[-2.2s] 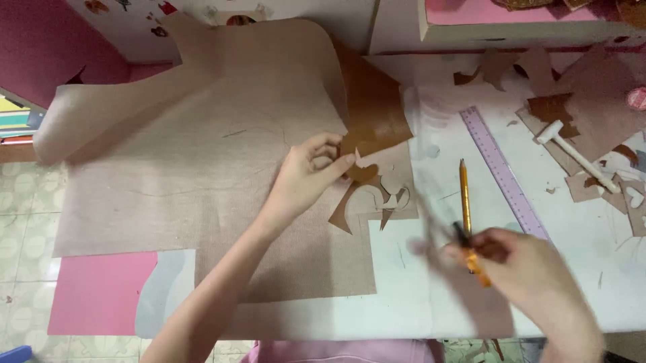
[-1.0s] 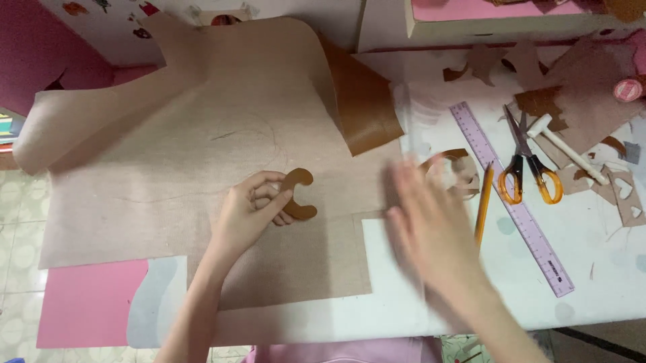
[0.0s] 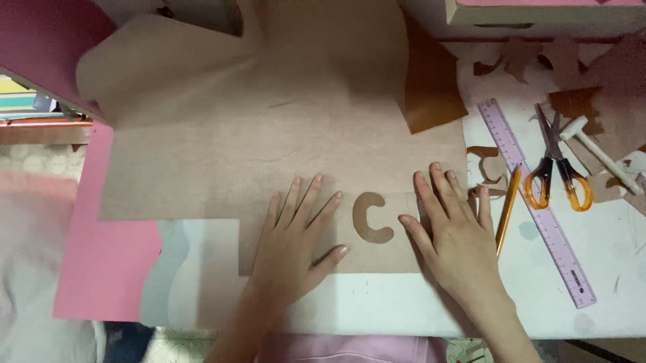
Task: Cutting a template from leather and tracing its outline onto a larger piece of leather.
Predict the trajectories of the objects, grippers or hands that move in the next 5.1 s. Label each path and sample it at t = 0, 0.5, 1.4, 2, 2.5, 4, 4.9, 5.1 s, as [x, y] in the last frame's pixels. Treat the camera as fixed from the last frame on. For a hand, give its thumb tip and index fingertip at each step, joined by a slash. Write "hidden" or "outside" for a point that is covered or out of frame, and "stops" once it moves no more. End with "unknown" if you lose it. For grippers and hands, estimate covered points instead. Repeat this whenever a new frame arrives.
C-shaped brown leather template: [361, 218] [382, 242] stops
orange pencil: [507, 215] [507, 215] [498, 219] [503, 251] [499, 250] [499, 253] [507, 269] [507, 263]
left hand: [347, 247]/[340, 196] [383, 277]/[387, 232] [350, 259]/[363, 236] [403, 259]/[394, 226] [398, 267]/[376, 213] [409, 321]/[405, 256] [388, 299]/[385, 262] [393, 305]/[385, 266]
right hand: [403, 220]/[417, 175] [417, 220]/[427, 180] [513, 212]/[508, 208] [494, 221]/[461, 217] [492, 221]/[457, 211] [494, 224]/[462, 207] [467, 228]/[455, 234] [450, 232]/[467, 265]

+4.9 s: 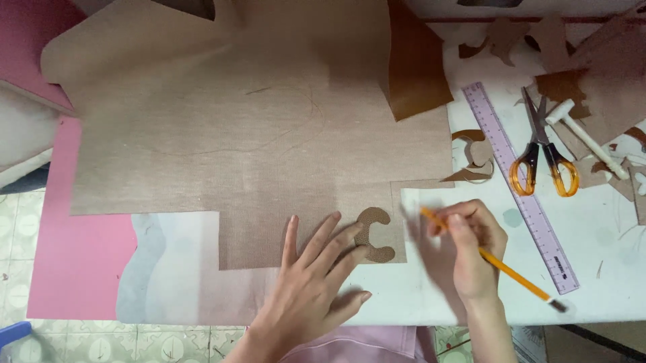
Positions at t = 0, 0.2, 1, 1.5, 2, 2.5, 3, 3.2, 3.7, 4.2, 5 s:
orange pencil: [490, 258] [490, 252] [447, 259] [440, 269] [443, 277] [454, 266] [467, 269] [486, 281] [449, 290] [483, 275] [479, 268]
left hand: [370, 291]/[367, 254] [375, 297]/[367, 258] [365, 283]/[361, 264] [371, 284]/[368, 257] [375, 284]/[364, 261] [374, 284]/[360, 265] [373, 286]/[364, 258] [374, 287]/[359, 266] [384, 303]/[386, 257] [377, 313]/[388, 260] [380, 309]/[390, 257]
right hand: [451, 216]/[439, 222] [434, 221]/[451, 254] [404, 218]/[417, 249] [396, 227]/[409, 253] [394, 236]/[412, 263] [406, 230]/[424, 260] [420, 231]/[438, 264] [449, 234]/[432, 252] [419, 244]/[415, 251] [428, 232]/[438, 252] [428, 225]/[438, 247]

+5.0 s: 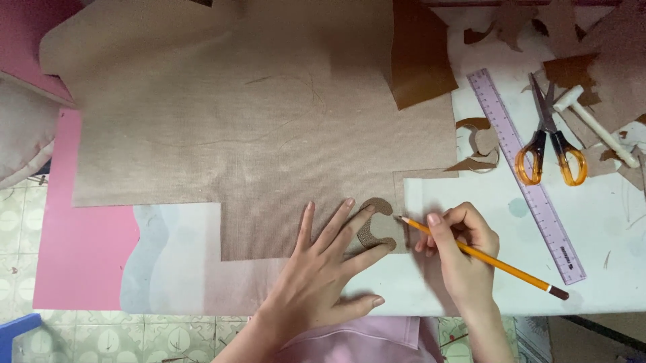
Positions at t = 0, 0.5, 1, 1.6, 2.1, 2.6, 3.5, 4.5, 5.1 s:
orange pencil: [482, 257] [482, 257] [481, 257] [444, 260] [454, 258] [475, 275] [486, 245] [459, 232] [462, 231]
left hand: [382, 299]/[391, 246] [382, 301]/[389, 248] [384, 301]/[391, 246] [387, 308]/[384, 253] [386, 312]/[387, 251] [388, 312]/[391, 247] [364, 256]/[391, 245] stops
right hand: [431, 215]/[441, 237] [429, 216]/[439, 239] [429, 218]/[442, 240] [395, 225]/[413, 249] [405, 226]/[423, 250] [427, 234]/[445, 261] [436, 229]/[455, 253] [412, 201]/[423, 228] [416, 201]/[430, 228]

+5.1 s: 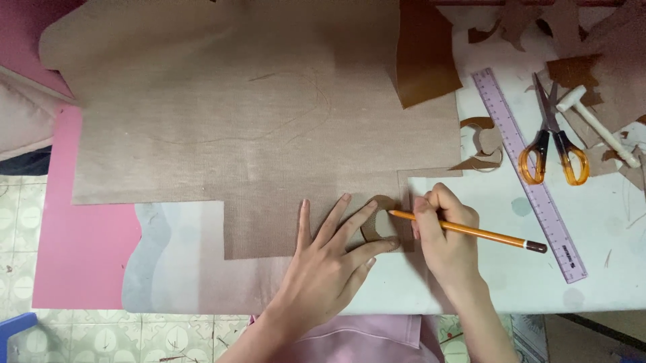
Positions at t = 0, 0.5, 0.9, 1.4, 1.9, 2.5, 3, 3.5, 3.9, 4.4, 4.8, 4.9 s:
orange pencil: [466, 230] [455, 250] [445, 248] [452, 250] [446, 245] [509, 218] [449, 161] [415, 174] [419, 177] [442, 178] [456, 195] [459, 198]
left hand: [372, 259]/[393, 244] [369, 261]/[395, 246] [363, 258]/[392, 245] [364, 274]/[374, 250] [366, 279]/[375, 248] [417, 299]/[402, 237] [446, 288]/[392, 215] stops
right hand: [420, 200]/[434, 227] [403, 222]/[395, 219] [391, 248]/[409, 229] [391, 256]/[412, 233] [392, 250]/[410, 227] [487, 186]/[442, 175] [381, 171]/[414, 189] [363, 184]/[391, 201] [364, 186]/[392, 200] [386, 175]/[415, 193] [399, 180]/[425, 199] [402, 182]/[427, 201]

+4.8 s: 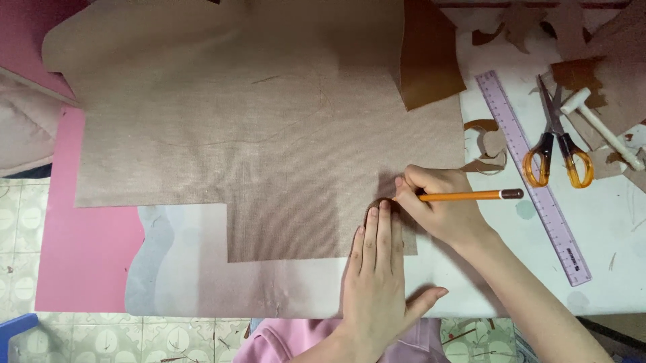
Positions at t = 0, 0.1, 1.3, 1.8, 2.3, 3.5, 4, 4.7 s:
C-shaped brown leather template: [368, 215] [368, 215] [373, 232] [374, 232] [387, 228] [390, 209] [392, 216] [393, 217]
orange pencil: [457, 197] [459, 200] [459, 199] [463, 185] [448, 164] [465, 229] [481, 204] [486, 193]
left hand: [450, 287]/[395, 214] [449, 287]/[395, 214] [368, 210]/[391, 208] [369, 209]/[390, 207] [383, 238]/[396, 210] [394, 243]/[391, 221] [391, 247]/[396, 214] [402, 259]/[395, 211]
right hand: [399, 182]/[425, 201] [403, 184]/[428, 203] [401, 187]/[418, 214] [411, 187]/[425, 209] [411, 178]/[438, 192] [406, 199]/[430, 218] [418, 187]/[438, 212] [422, 177]/[438, 208]

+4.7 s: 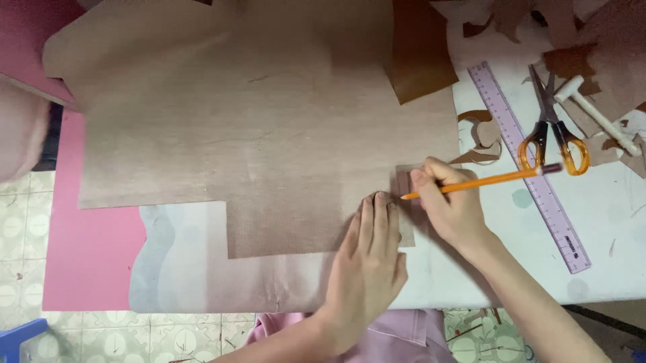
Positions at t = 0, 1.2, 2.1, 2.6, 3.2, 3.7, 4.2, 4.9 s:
C-shaped brown leather template: [390, 210] hidden [376, 204] [373, 222] [369, 225] stops
orange pencil: [480, 183] [386, 175] [486, 154] [447, 241] [434, 241] [430, 238] [436, 234] [453, 208]
left hand: [400, 251]/[391, 203] [434, 257]/[390, 221] [418, 245]/[387, 197] [376, 201]/[368, 218] [362, 202]/[351, 225] [361, 212]/[375, 212] [363, 221]/[380, 205] [363, 222]/[376, 208]
right hand: [417, 169]/[433, 199] [350, 202]/[383, 202] [418, 142]/[432, 169] [379, 226]/[395, 244] [374, 216]/[386, 237] [372, 213]/[386, 237] [375, 222]/[391, 243] [396, 215]/[409, 238]

